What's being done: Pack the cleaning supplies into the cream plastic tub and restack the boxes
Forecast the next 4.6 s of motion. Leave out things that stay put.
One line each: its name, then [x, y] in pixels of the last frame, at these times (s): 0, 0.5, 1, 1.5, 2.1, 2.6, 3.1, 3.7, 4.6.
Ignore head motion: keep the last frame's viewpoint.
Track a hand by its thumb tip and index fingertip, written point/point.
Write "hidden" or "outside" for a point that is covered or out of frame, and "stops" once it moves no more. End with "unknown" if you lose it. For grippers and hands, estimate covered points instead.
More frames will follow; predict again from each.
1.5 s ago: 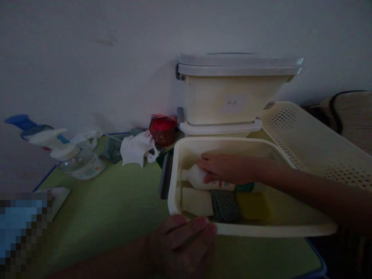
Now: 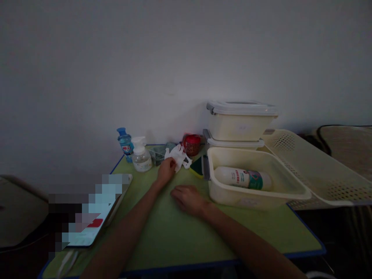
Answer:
white trigger spray head with tube: [187, 161] [187, 161] [183, 163] [182, 155] [162, 131] [152, 128] [164, 136] [168, 133] [141, 146]
white cloth: [174, 156] [175, 142] [176, 146] stops
left hand: [176, 163]/[175, 163] [174, 156]/[177, 145] [177, 165]/[183, 161] [175, 158]/[184, 146] [173, 138]/[159, 129] [153, 122]/[150, 126] [166, 131]/[162, 135] [157, 125]/[163, 133] [138, 142]/[144, 138]
right hand: [175, 195]/[174, 197] [175, 195]/[174, 197] [174, 195]/[174, 199] [174, 195]/[174, 198] [180, 185]/[174, 178] [181, 179]/[183, 167] [178, 192]/[175, 191] [178, 187]/[175, 188] [181, 184]/[179, 183]

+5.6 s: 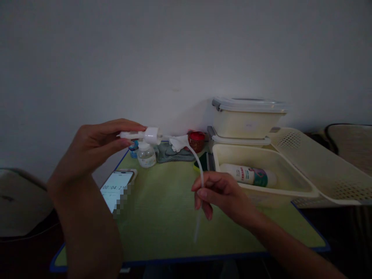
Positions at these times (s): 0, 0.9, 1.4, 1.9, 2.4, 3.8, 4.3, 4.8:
white trigger spray head with tube: [149, 136] [233, 145] [229, 157] [228, 159] stops
left hand: [136, 139]/[146, 130] [232, 149]/[234, 146] [228, 158]/[229, 159] [224, 155]/[224, 157] [225, 153]/[224, 155] [229, 156]/[228, 158] [229, 156]/[228, 159] [224, 155]/[226, 158]
right hand: [197, 190]/[194, 192] [274, 152]/[273, 156] [272, 164]/[266, 167] [270, 168]/[267, 171] unknown

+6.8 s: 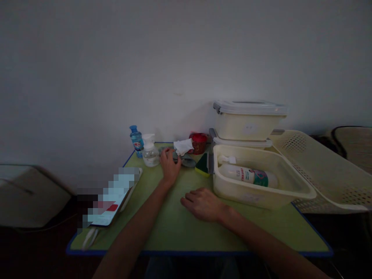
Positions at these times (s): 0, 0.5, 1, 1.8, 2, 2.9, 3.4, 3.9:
clear pump soap bottle: [151, 154] [160, 149] [164, 148] [164, 148] [164, 148] [165, 148] [171, 156] [179, 167]
small blue bottle: [137, 141] [137, 141] [138, 141] [146, 145] stops
left hand: [178, 156]/[175, 151] [165, 153]/[154, 143] [147, 149]/[137, 142] [154, 154]/[141, 147] [154, 153]/[142, 147] [170, 152]/[160, 142] [170, 149]/[169, 147] [178, 158]/[178, 155]
right hand: [187, 205]/[186, 205] [187, 203]/[186, 207] [187, 203]/[186, 206] [186, 203]/[184, 206] [186, 203]/[185, 207] [186, 203]/[185, 206] [186, 201]/[184, 204] [188, 193]/[185, 196]

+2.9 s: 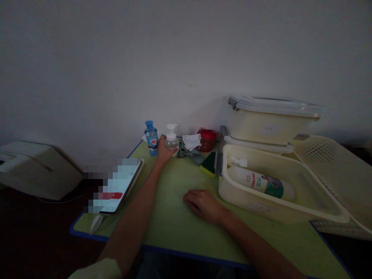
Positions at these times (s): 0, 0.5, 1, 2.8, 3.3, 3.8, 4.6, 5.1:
clear pump soap bottle: [171, 142] [176, 151] [184, 163] [194, 176] stops
left hand: [176, 147]/[167, 136] [176, 144]/[175, 141] [184, 154]/[184, 151] unknown
right hand: [188, 202]/[186, 204] [188, 200]/[185, 202] [191, 192]/[188, 194] [191, 187]/[200, 165] [189, 189]/[199, 164] [190, 191]/[199, 164] stops

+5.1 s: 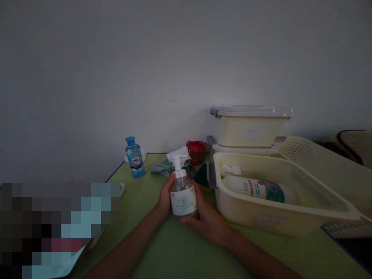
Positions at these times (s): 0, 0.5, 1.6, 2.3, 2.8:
clear pump soap bottle: [183, 195] [182, 197] [263, 169] [265, 193] [262, 193]
right hand: [181, 219]/[191, 178] [178, 224]/[189, 177] [287, 196]/[260, 149] [280, 197]/[261, 186] [275, 200]/[265, 190]

